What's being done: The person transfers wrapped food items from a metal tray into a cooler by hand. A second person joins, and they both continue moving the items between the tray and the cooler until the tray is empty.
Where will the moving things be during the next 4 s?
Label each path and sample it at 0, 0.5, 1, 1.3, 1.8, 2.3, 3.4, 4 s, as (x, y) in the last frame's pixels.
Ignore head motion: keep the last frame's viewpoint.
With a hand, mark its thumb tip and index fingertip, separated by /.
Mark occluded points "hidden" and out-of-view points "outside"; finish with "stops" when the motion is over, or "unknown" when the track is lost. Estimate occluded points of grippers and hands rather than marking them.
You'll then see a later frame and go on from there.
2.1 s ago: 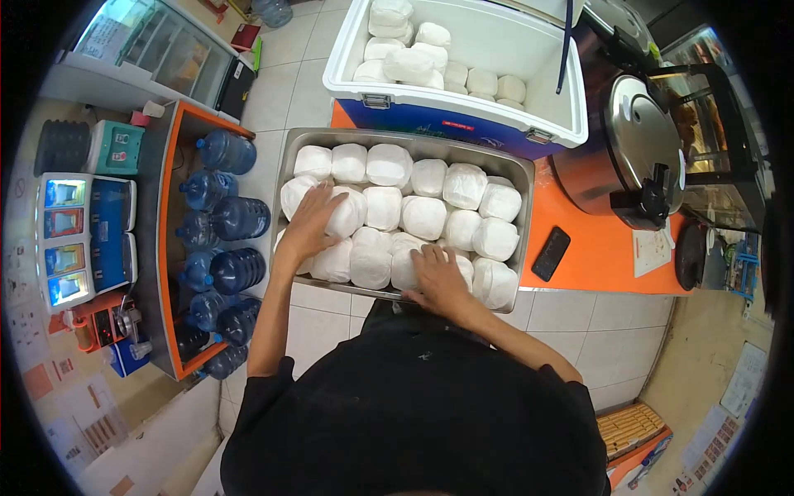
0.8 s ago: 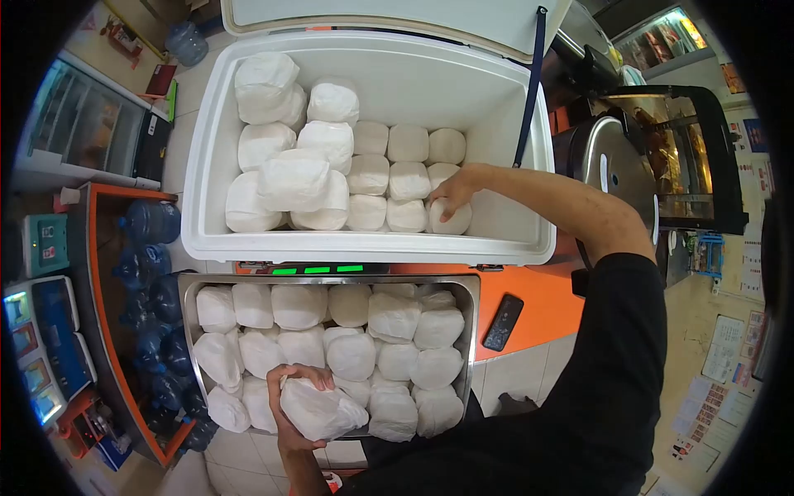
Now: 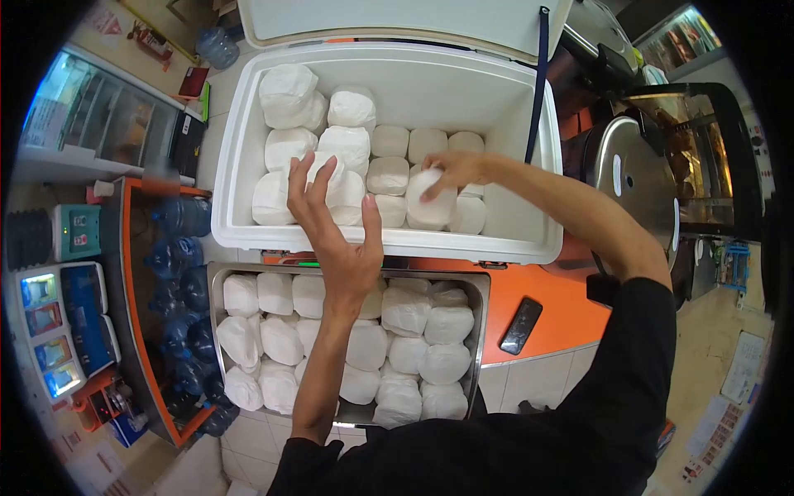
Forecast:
white wrapped food parcel: (443, 403) (443, 403) (437, 406) (471, 392) (388, 206) (389, 219) hidden hidden
white wrapped food parcel: (398, 401) (398, 401) (402, 406) (383, 416) (366, 421) (366, 309) hidden hidden
white wrapped food parcel: (243, 388) (243, 388) (243, 388) (243, 388) (243, 388) (243, 388) (241, 382) (361, 380)
left hand: (369, 201)/(332, 159) (382, 215)/(378, 188) (402, 433)/(415, 407) (382, 436)/(389, 409) (341, 443)/(357, 397) (361, 334)/(329, 287) (258, 386)/(220, 371) (323, 412)/(253, 377)
right hand: (423, 203)/(423, 178) (415, 196)/(428, 170) (433, 435)/(439, 404) (468, 425)/(472, 378) (377, 221)/(379, 197) (382, 188)/(364, 174) (465, 159)/(450, 135) (366, 401)/(371, 352)

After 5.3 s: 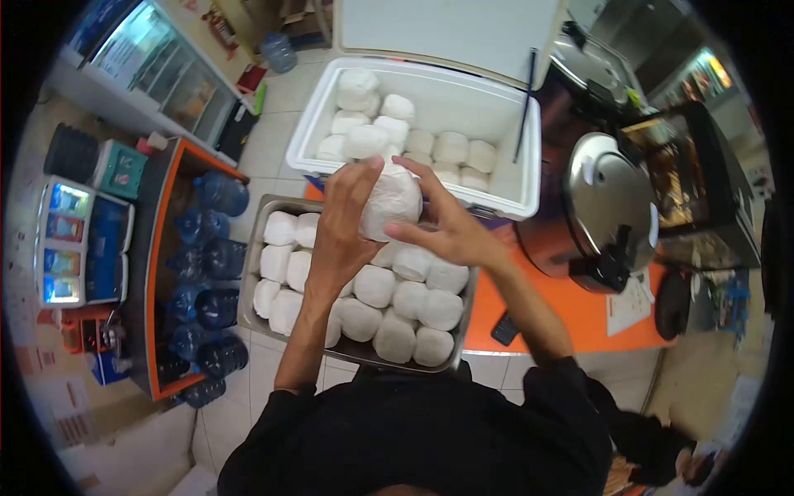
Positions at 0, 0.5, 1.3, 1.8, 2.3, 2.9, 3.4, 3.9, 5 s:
white wrapped food parcel: (391, 202) (431, 242) (402, 212) (424, 142) stops
white wrapped food parcel: (343, 234) (343, 234) (343, 234) (343, 234) (344, 234) (344, 234) (395, 230) (473, 178) hidden
white wrapped food parcel: hidden hidden (305, 269) (305, 269) (305, 269) (306, 273) (298, 287) (411, 216) (452, 173)
left hand: (392, 235)/(375, 162) (388, 254)/(396, 246) (393, 203)/(384, 190) (394, 141)/(378, 118) (360, 225)/(359, 211) (320, 290)/(305, 253) (306, 296)/(286, 284) (402, 219)/(374, 186) (460, 179)/(441, 159)
right hand: (391, 227)/(394, 169) (450, 262)/(453, 210) (404, 224)/(424, 187) (417, 143)/(426, 124) (460, 143)/(466, 137) (336, 244)/(367, 228) (388, 242)/(407, 205) (477, 181)/(473, 164) (449, 148)/(448, 150)

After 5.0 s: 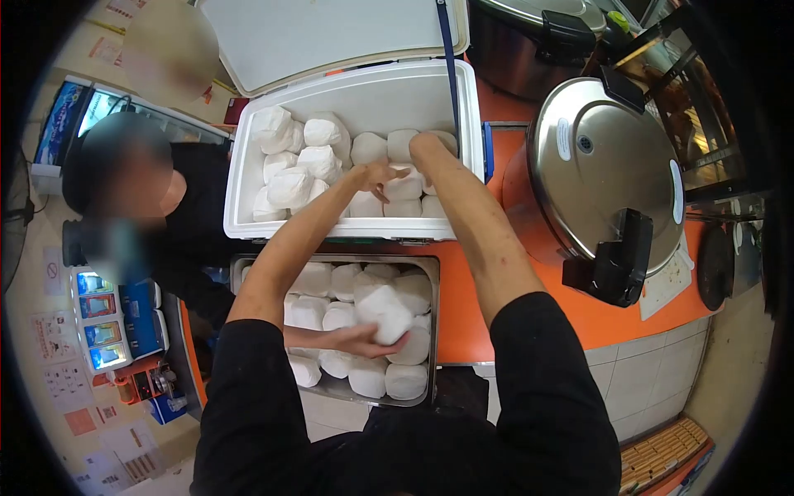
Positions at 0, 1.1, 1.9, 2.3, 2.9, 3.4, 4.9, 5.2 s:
white wrapped food parcel: (411, 346) (397, 345) (404, 124) (362, 156) (364, 182) stops
white wrapped food parcel: (368, 377) (369, 375) (288, 352) (316, 369) (314, 373) (331, 340) hidden hidden
white wrapped food parcel: (372, 292) (372, 292) (372, 292) (372, 292) (372, 292) (372, 292) (371, 289) (351, 301)
left hand: (411, 187)/(392, 167) (365, 393)/(369, 366) (256, 352)/(274, 325) (288, 366)/(301, 342) (293, 374)/(297, 350) (305, 331)/(291, 309) (351, 345)/(341, 300) (340, 351)/(338, 325)
right hand: (390, 155)/(396, 155) (402, 362)/(402, 333) (398, 124)/(403, 99) (361, 163)/(359, 143) (364, 189)/(359, 168) (324, 172)/(347, 157) (372, 300)/(391, 287) (349, 318)/(353, 290)

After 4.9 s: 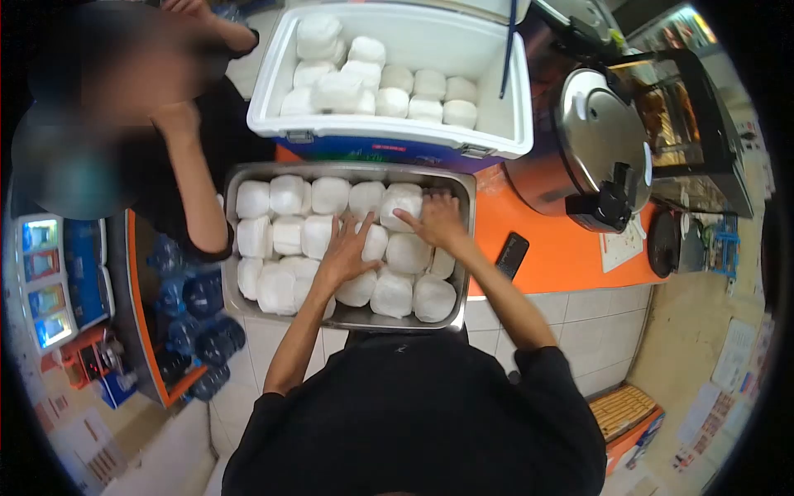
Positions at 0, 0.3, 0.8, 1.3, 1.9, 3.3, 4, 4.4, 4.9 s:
white wrapped food parcel: (401, 206) (395, 209) (391, 116) (391, 99) hidden hidden hidden hidden hidden
white wrapped food parcel: (370, 242) (373, 253) (356, 268) (312, 281) hidden hidden hidden hidden hidden
white wrapped food parcel: (254, 237) (254, 237) (254, 237) (254, 237) (260, 235) (423, 88) hidden hidden hidden
white wrapped food parcel: (408, 252) (408, 252) (408, 252) (408, 252) (408, 252) (408, 252) (408, 250) (428, 216) (462, 112)
white wrapped food parcel: hidden hidden hidden hidden hidden hidden (327, 297) (318, 297) (369, 132)
left hand: (378, 264)/(371, 215) (374, 268)/(375, 237) (359, 264)/(347, 236) (310, 270)/(296, 250) (273, 248)/(240, 214) (435, 91)/(421, 57) (353, 248)/(339, 225) (339, 312)/(313, 285) (391, 152)/(342, 104)
right hand: (406, 215)/(426, 202) (396, 226)/(405, 194) (387, 117)/(384, 102) (395, 130)/(385, 107) (267, 200)/(304, 182) (475, 57)/(470, 31) (399, 263)/(412, 232) (436, 248)/(427, 204) (468, 121)/(460, 92)

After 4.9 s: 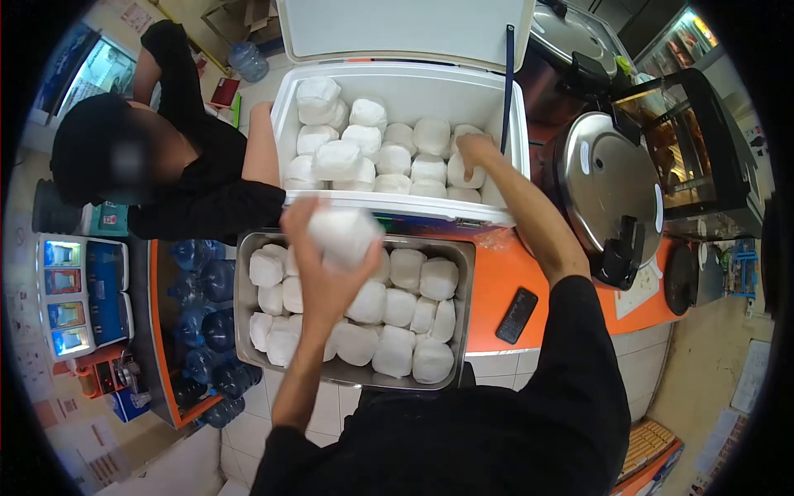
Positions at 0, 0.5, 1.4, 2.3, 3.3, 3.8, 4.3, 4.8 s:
white wrapped food parcel: (344, 236) (434, 164) (431, 166) (431, 166) (431, 166) (431, 166) hidden hidden
white wrapped food parcel: (432, 361) (432, 361) (432, 361) (432, 361) (431, 361) (464, 168) hidden hidden
white wrapped food parcel: (356, 343) (356, 343) (356, 343) (356, 343) (356, 343) (361, 348) (412, 184) (436, 170)
left hand: (373, 243)/(322, 201) (439, 179)/(417, 140) (407, 157)/(396, 135) (400, 173)/(397, 167) (350, 364)/(355, 340) (354, 372)/(364, 345) (425, 200)/(425, 143) (437, 189)/(431, 165)
right hand: (471, 182)/(463, 149) (454, 155)/(462, 128) (444, 146)/(452, 122) (446, 158)/(448, 145) (434, 375)/(434, 345) (466, 201)/(464, 185) (454, 160)/(460, 148) (488, 155)/(488, 141)

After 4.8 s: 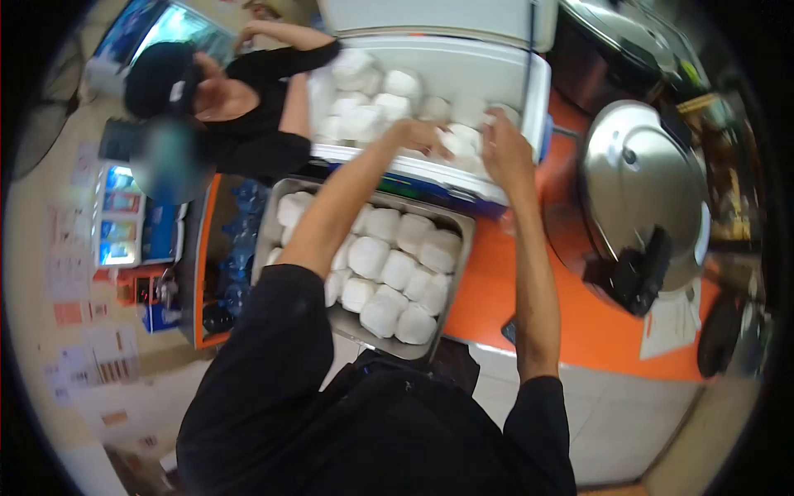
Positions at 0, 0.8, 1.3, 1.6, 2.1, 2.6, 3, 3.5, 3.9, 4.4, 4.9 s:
white wrapped food parcel: (367, 257) (367, 257) (356, 291) (419, 187) (436, 103) hidden hidden hidden hidden hidden hidden
white wrapped food parcel: (287, 280) (287, 280) (287, 278) (291, 278) (299, 305) (382, 143) (458, 131) hidden hidden hidden hidden
white wrapped food parcel: hidden (337, 248) (337, 248) (337, 248) (337, 248) (337, 248) (337, 248) (337, 248) (337, 248) (335, 249) (377, 265)
left hand: (449, 160)/(455, 138) (341, 285)/(342, 280) (300, 295)/(281, 264) (299, 298)/(282, 263) (269, 302)/(313, 281) (410, 173)/(361, 113) (415, 237)/(414, 214) (372, 299)/(375, 291) (357, 305)/(360, 300) (321, 256)/(305, 232) (356, 286)/(336, 236)
right hand: (488, 125)/(491, 112) (376, 262)/(390, 243) (344, 310)/(370, 266) (379, 220)/(439, 146) (427, 106)/(442, 87) (401, 93)/(395, 93) (445, 115)/(458, 107) (418, 126)/(425, 112) (431, 121)/(447, 110) (425, 150)/(443, 121) (347, 266)/(365, 241)

